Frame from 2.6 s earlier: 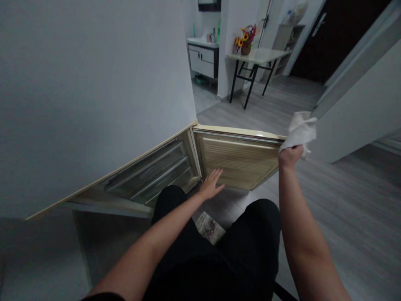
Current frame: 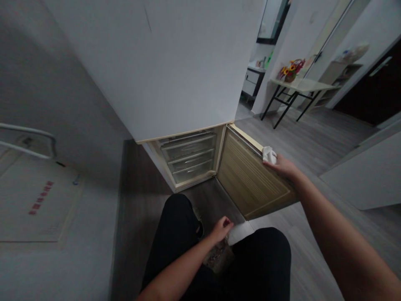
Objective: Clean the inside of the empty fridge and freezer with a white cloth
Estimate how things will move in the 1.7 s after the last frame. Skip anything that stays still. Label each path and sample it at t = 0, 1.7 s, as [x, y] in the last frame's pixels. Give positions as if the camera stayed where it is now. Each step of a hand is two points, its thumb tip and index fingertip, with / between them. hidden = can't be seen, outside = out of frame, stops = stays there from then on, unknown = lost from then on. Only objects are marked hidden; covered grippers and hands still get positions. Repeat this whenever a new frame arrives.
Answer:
white cloth: [269, 156] [226, 156]
cream freezer door: [252, 174] [222, 180]
left hand: [232, 226]/[232, 225] [224, 224]/[211, 203]
right hand: [263, 162]/[273, 160] [221, 162]/[232, 157]

